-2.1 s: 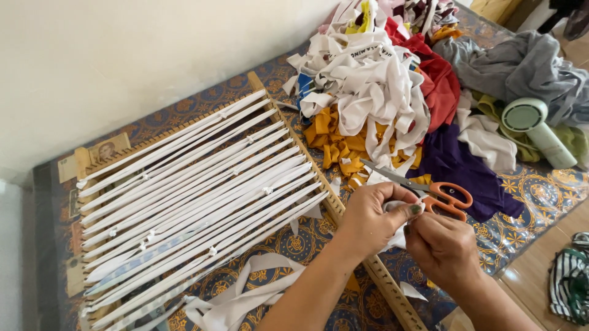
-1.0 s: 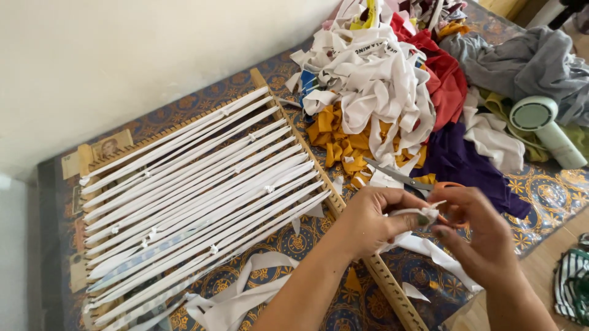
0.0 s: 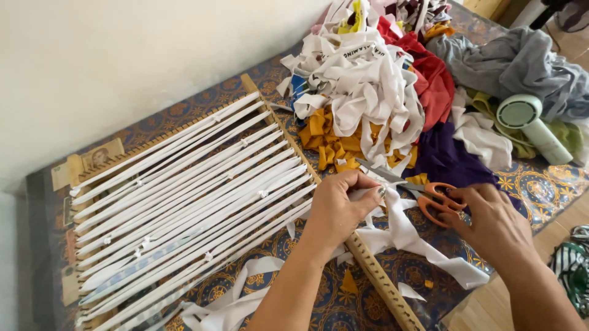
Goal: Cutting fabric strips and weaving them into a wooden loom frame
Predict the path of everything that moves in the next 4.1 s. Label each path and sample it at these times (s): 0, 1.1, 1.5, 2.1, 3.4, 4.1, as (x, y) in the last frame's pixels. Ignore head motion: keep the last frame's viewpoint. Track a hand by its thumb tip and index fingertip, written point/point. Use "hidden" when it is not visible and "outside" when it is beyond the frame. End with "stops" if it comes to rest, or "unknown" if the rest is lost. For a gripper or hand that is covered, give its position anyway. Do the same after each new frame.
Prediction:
orange-handled scissors: (420, 188) (437, 226) (432, 225) (438, 207) (431, 208) (420, 207)
left hand: (378, 198)/(380, 194) (392, 202)/(394, 200) (392, 207)/(395, 201) (384, 198)/(390, 182) (382, 188)/(384, 179) (397, 194)/(398, 192)
right hand: (446, 215)/(457, 202) (437, 277)/(432, 231) (433, 273)/(431, 230) (441, 245)/(429, 229) (408, 247)/(441, 213) (405, 245)/(434, 201)

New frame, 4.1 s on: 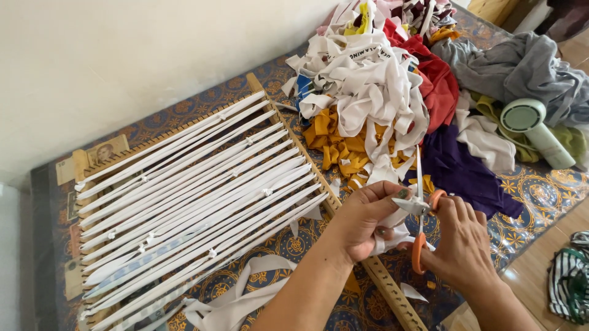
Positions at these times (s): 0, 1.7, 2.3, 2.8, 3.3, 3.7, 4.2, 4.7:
long knotted white fabric strip: (398, 216) (374, 274) outside (276, 260) (232, 267) (208, 297) (222, 272) (205, 271)
left hand: (400, 196)/(401, 194) (373, 307)/(376, 294) outside outside/(93, 328) outside/(74, 330) outside outside outside

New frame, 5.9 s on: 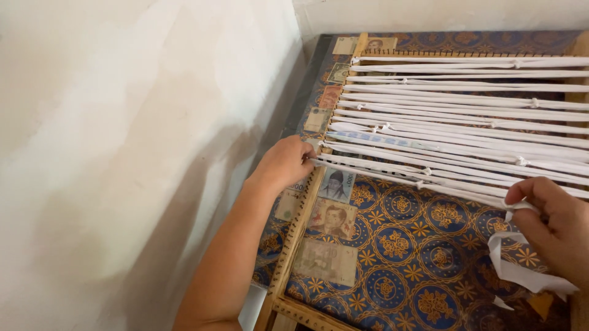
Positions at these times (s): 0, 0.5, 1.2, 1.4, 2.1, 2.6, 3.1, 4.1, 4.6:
long knotted white fabric strip: (451, 191) (454, 202) (431, 226) (431, 226) (464, 233) (508, 243) (548, 235) (570, 263) (569, 275)
left hand: (307, 166)/(309, 163) (312, 168)/(312, 166) (311, 169)/(314, 164) (307, 171)/(312, 166) (359, 186)/(371, 178) (386, 188)/(390, 185) (458, 217)/(459, 213) (578, 248)/outside outside
right hand: (520, 214)/(511, 204) (530, 231)/(520, 222) (502, 265)/(500, 257) (503, 263)/(497, 256) (563, 269)/(545, 258) outside outside (560, 290)/(548, 284) (515, 314)/(515, 299)

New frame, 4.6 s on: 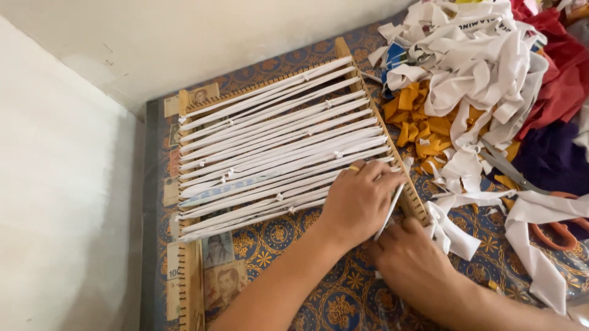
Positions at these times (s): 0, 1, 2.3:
long knotted white fabric strip: (391, 207) (349, 222) (299, 252)
left hand: (389, 190)/(403, 181) (322, 253)/(326, 254) (248, 300)/(266, 276)
right hand: (384, 256)/(380, 243) (429, 238)/(416, 225) outside/(377, 330)

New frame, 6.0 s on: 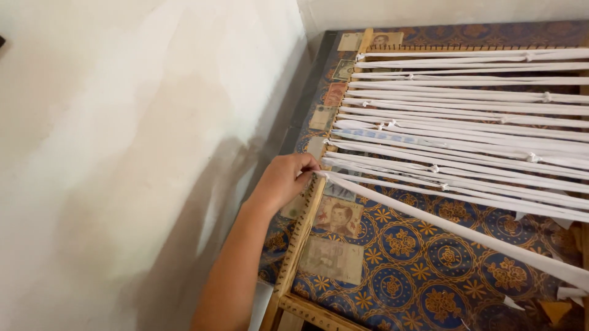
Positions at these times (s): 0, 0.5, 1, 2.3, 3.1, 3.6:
long knotted white fabric strip: (442, 223) (440, 222) (477, 242) (557, 239) outside (579, 272)
left hand: (308, 177)/(315, 173) (314, 183)/(321, 172) (341, 173)/(348, 165) (510, 224)/(528, 222) (588, 252)/outside (585, 253)/outside

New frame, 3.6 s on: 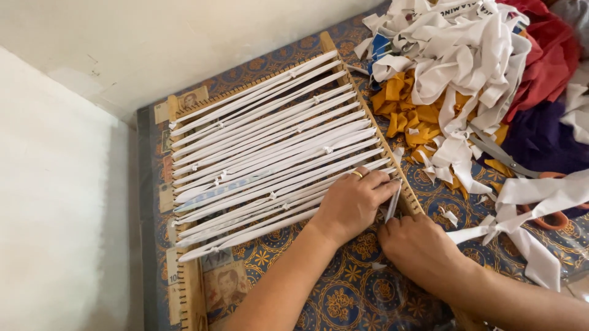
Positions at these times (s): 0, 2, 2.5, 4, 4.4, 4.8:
long knotted white fabric strip: (394, 202) (312, 250) (279, 270) (296, 225) (290, 224) (284, 234)
left hand: (382, 192)/(397, 182) (249, 309)/(260, 280) (172, 281)/(172, 270) (178, 257)/(178, 247) (170, 262)/(176, 255) (167, 268)/(177, 260)
right hand: (395, 239)/(398, 236) (428, 259)/(410, 251) (373, 279)/(348, 265) (387, 203)/(387, 207) (381, 205)/(381, 208) (371, 217)/(364, 206)

